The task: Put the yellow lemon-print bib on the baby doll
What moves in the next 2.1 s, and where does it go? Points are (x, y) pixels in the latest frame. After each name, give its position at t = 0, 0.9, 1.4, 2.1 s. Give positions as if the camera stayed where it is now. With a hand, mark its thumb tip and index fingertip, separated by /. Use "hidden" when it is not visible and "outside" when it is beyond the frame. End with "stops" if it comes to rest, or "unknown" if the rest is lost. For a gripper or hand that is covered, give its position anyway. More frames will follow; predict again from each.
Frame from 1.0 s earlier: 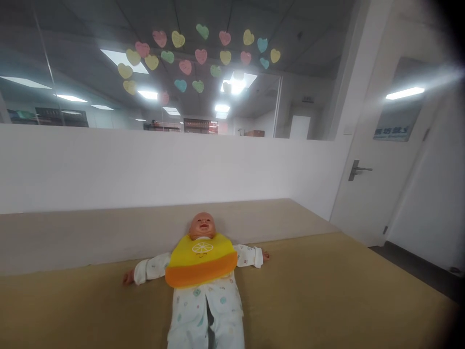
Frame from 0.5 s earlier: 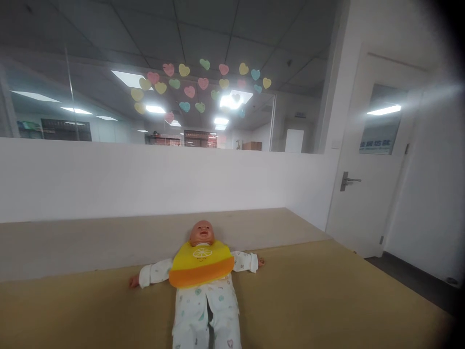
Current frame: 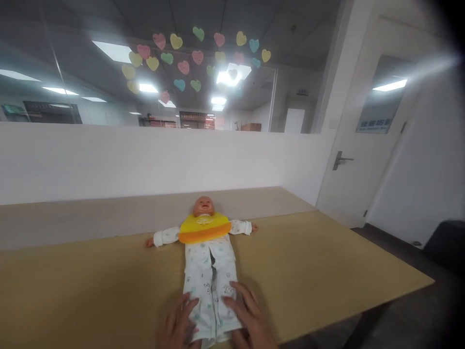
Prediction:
left hand: (187, 331)/(197, 303) (190, 324)/(177, 316) outside (218, 326)/(216, 321)
right hand: (238, 328)/(224, 303) (240, 326)/(232, 288) (239, 329)/(232, 289) (249, 336)/(240, 298)

